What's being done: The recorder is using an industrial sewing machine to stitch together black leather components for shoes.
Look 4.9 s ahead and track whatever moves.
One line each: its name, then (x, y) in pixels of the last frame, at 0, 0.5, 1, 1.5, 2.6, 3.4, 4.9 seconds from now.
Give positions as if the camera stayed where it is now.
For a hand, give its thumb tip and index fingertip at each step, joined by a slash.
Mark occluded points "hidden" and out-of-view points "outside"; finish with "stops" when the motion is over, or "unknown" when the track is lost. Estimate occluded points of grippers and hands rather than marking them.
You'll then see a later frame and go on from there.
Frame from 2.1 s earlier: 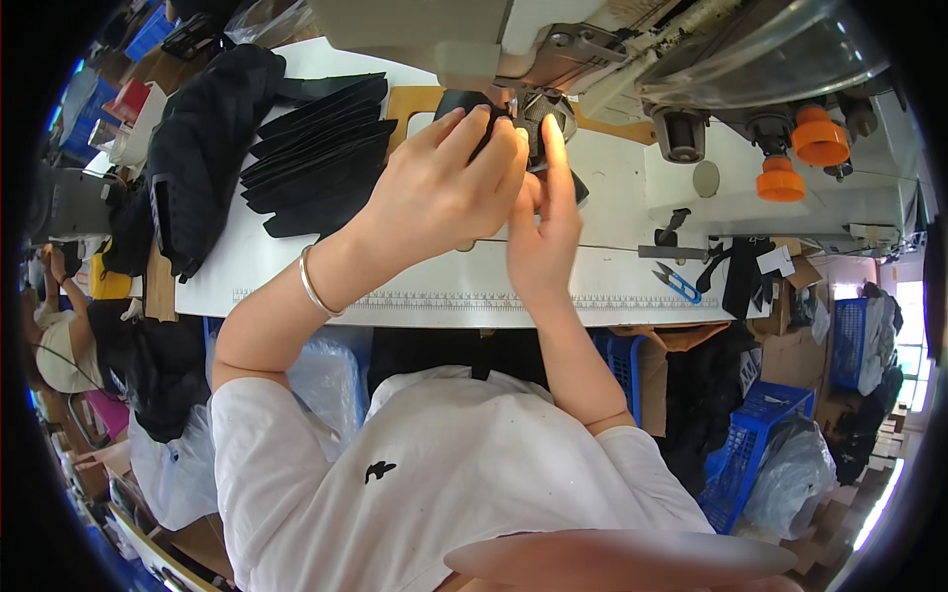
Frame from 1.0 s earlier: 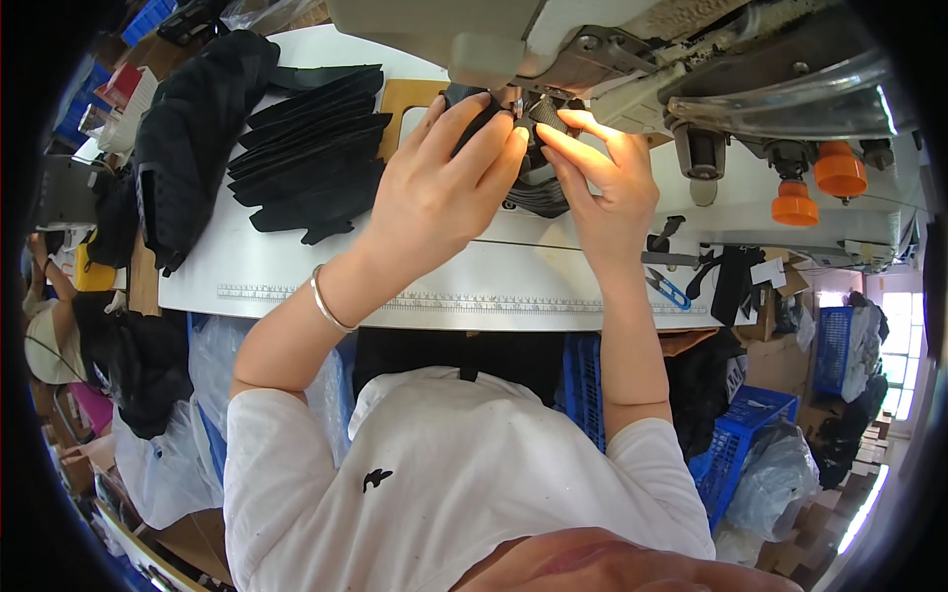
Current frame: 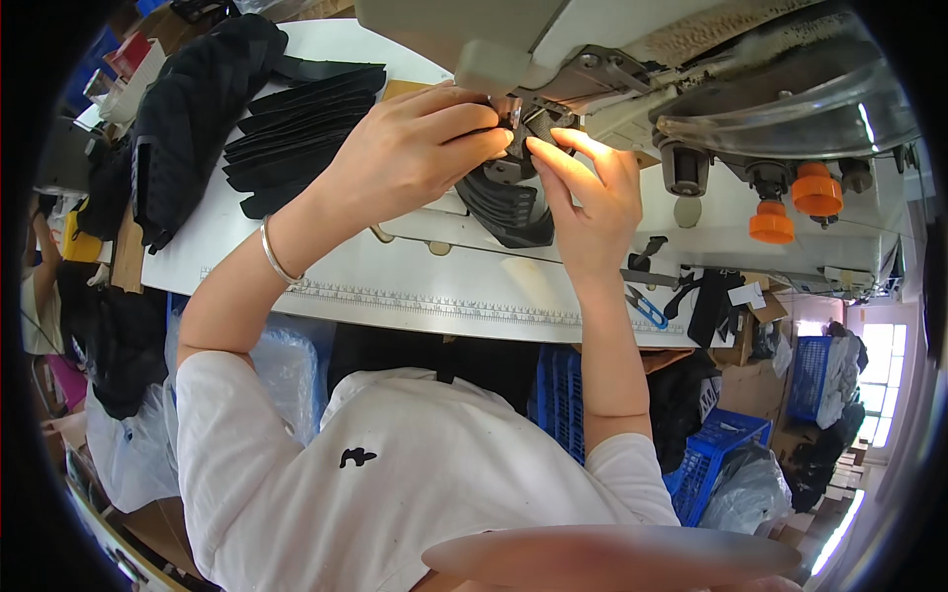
black leather shoe upper: (511, 189) (504, 187) (498, 188) (498, 191) (484, 180) (495, 179) (510, 172)
left hand: (472, 150)/(499, 136) (478, 142)/(488, 132) (472, 137)/(485, 122) (466, 136)/(486, 122) (440, 142)/(479, 122) (442, 155)/(485, 129) (446, 151)/(497, 124)
right hand: (530, 165)/(527, 141) (531, 160)/(529, 136) (534, 151)/(538, 131) (535, 152)/(533, 130) (517, 182)/(517, 150) (524, 172)/(516, 145) (533, 159)/(526, 136)

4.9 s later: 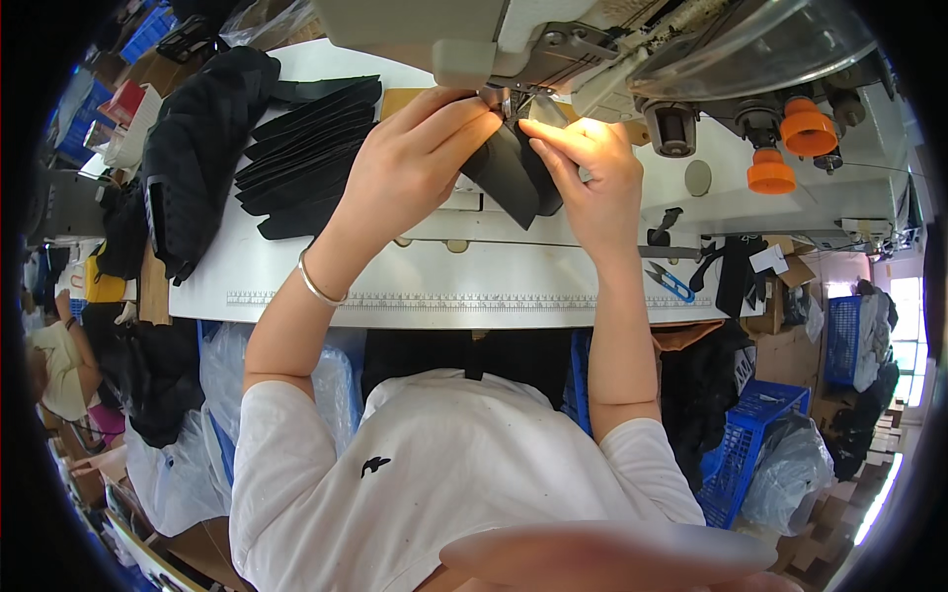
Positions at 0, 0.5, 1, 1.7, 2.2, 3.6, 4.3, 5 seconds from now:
black leather shoe upper: (511, 163) (500, 155) (542, 142) (537, 148) (535, 150) (524, 136) stops
left hand: (446, 151)/(490, 118) (448, 159)/(475, 118) (511, 173)/(524, 135) (515, 194)/(513, 145) (517, 192)/(511, 148) (542, 188)/(534, 145) (536, 186)/(528, 146) (514, 178)/(523, 139)
right hand: (531, 147)/(522, 125) (541, 163)/(528, 130) (570, 146)/(565, 111) (565, 153)/(559, 130) (565, 139)/(544, 109) (574, 131)/(574, 108) (581, 141)/(581, 115) (581, 149)/(596, 148)

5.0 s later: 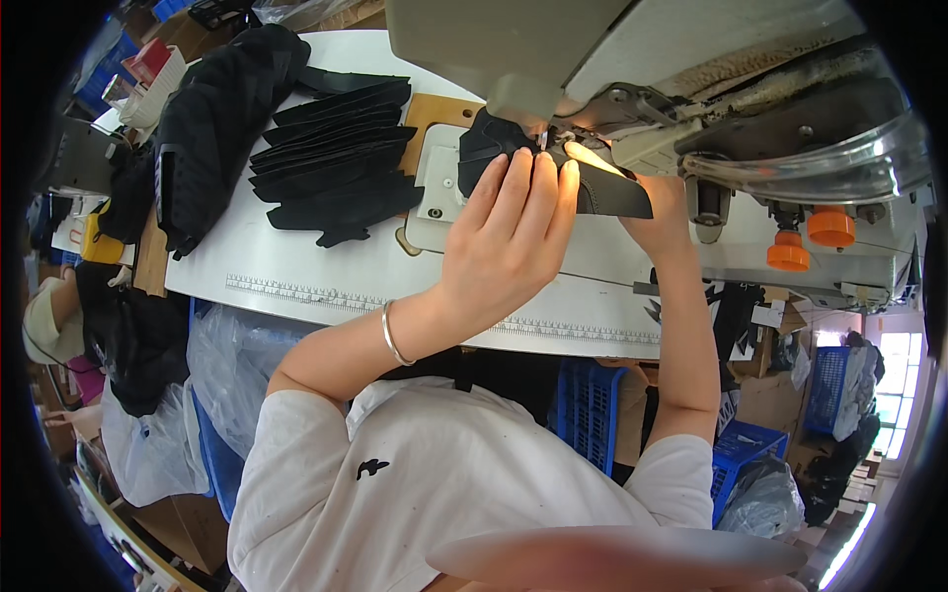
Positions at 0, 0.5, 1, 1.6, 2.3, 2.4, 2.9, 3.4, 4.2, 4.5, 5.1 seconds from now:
black leather shoe upper: (551, 170) (569, 174) (565, 181) (551, 188) (539, 194) (539, 194) (549, 210) stops
left hand: (536, 206)/(552, 170) (535, 206)/(545, 168) (523, 198)/(540, 169) (517, 195)/(530, 162) (511, 176)/(529, 159) (514, 176)/(526, 157) (510, 186)/(526, 167) (503, 188)/(521, 168) (501, 180)/(518, 165) (497, 182)/(517, 168) (500, 175)/(519, 162)
right hand: (602, 183)/(616, 185) (594, 200)/(598, 181) (577, 222)/(577, 181) (552, 232)/(560, 188) (533, 227)/(526, 209) (534, 229)/(527, 208) (545, 259)/(542, 251) (544, 252)/(541, 239) (557, 232)/(550, 224) (560, 227)/(554, 220) (540, 231)/(541, 212)

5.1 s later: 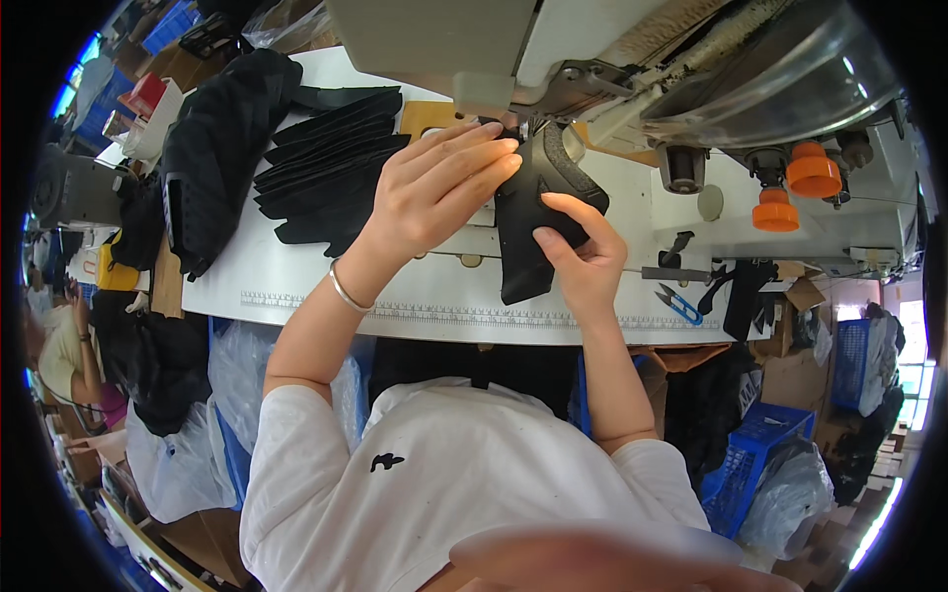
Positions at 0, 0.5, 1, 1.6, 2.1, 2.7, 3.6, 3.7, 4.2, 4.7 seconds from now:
black leather shoe upper: (542, 195) (547, 196) (542, 195) (541, 191) (539, 190) (544, 195) (547, 148) (546, 148) (556, 164) (560, 164)
left hand: (489, 171)/(505, 156) (499, 176)/(507, 164) (475, 175)/(498, 154) (476, 168)/(495, 152) (475, 167)/(492, 146) (476, 156)/(491, 138) (482, 152)/(497, 143) (485, 153)/(500, 144) (487, 166)/(503, 151) (488, 161)/(501, 141)
right hand: (536, 222)/(535, 203) (539, 228)/(535, 209) (536, 220)/(530, 215) (541, 211)/(536, 212) (545, 195)/(543, 196) (553, 175)/(553, 167) (566, 198)/(548, 167) (573, 193)/(551, 161) (588, 182)/(562, 154) (595, 165)/(567, 136)

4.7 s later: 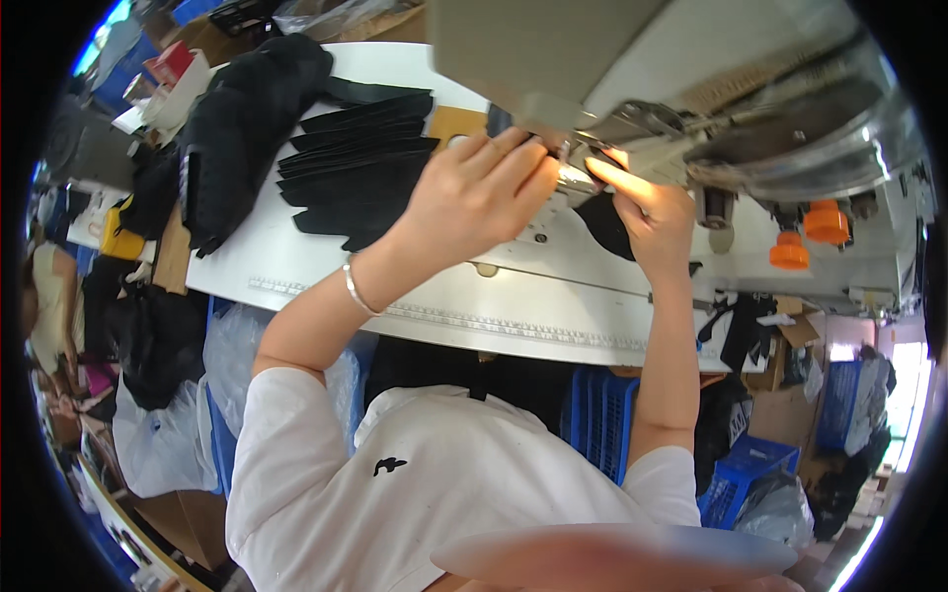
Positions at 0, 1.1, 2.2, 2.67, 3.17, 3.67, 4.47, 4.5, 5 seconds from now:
black leather shoe upper: (590, 189) (312, 129) (260, 233) (224, 257) (210, 220) (228, 166) (229, 187) stops
black fabric lining piece: (355, 222) (355, 222) (355, 222) (355, 222) (355, 222) (355, 222) (435, 230) (435, 231) (581, 384)
left hand: (524, 178)/(540, 161) (378, 143)/(382, 147) (303, 230)/(305, 196) (203, 295)/(214, 250) (226, 272)/(173, 265) (249, 215)/(203, 185) (381, 206)/(392, 171) (380, 204)/(392, 169) (464, 304)/(479, 237)
right hand: (620, 194)/(598, 163) (551, 293)/(537, 283) (294, 134)/(311, 137) (326, 187)/(316, 188) (251, 192)/(252, 191) (266, 329)/(250, 307) (726, 449)/(738, 419) (728, 450)/(738, 421) (748, 445)/(757, 412)

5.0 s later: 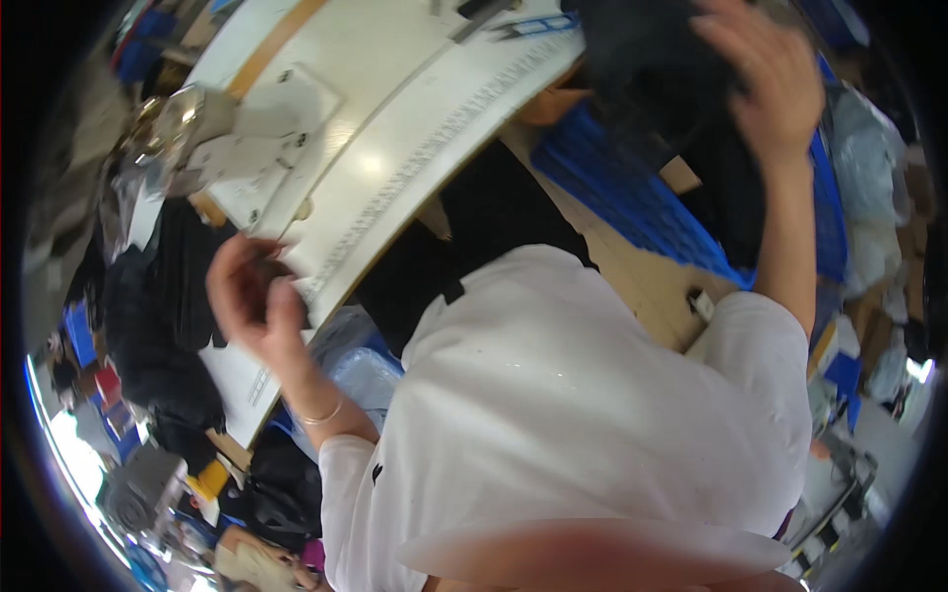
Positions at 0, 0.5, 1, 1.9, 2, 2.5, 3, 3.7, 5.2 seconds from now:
black leather shoe upper: (659, 71) (255, 119) (237, 120) (243, 116) (240, 115) (237, 110) (235, 106) (217, 114) (204, 111)
black fabric lining piece: (274, 292) (121, 339) (95, 337) (89, 289) (89, 290) (86, 287) (89, 288) hidden (138, 368)
left hand: (285, 277)/(231, 234) (204, 267)/(165, 243) (198, 241)/(168, 209) (201, 212)/(182, 185) (199, 210)/(180, 183) (194, 205)/(172, 175) (190, 192)/(171, 174) (172, 179)/(166, 173) (197, 167)/(178, 170)
right hand: (742, 59)/(698, 9) (278, 122)/(234, 143) (268, 131)/(230, 142) (274, 126)/(233, 137) (272, 126)/(231, 136) (267, 123)/(223, 133) (262, 111)/(225, 125) (252, 145)/(215, 154) (250, 119)/(216, 128)

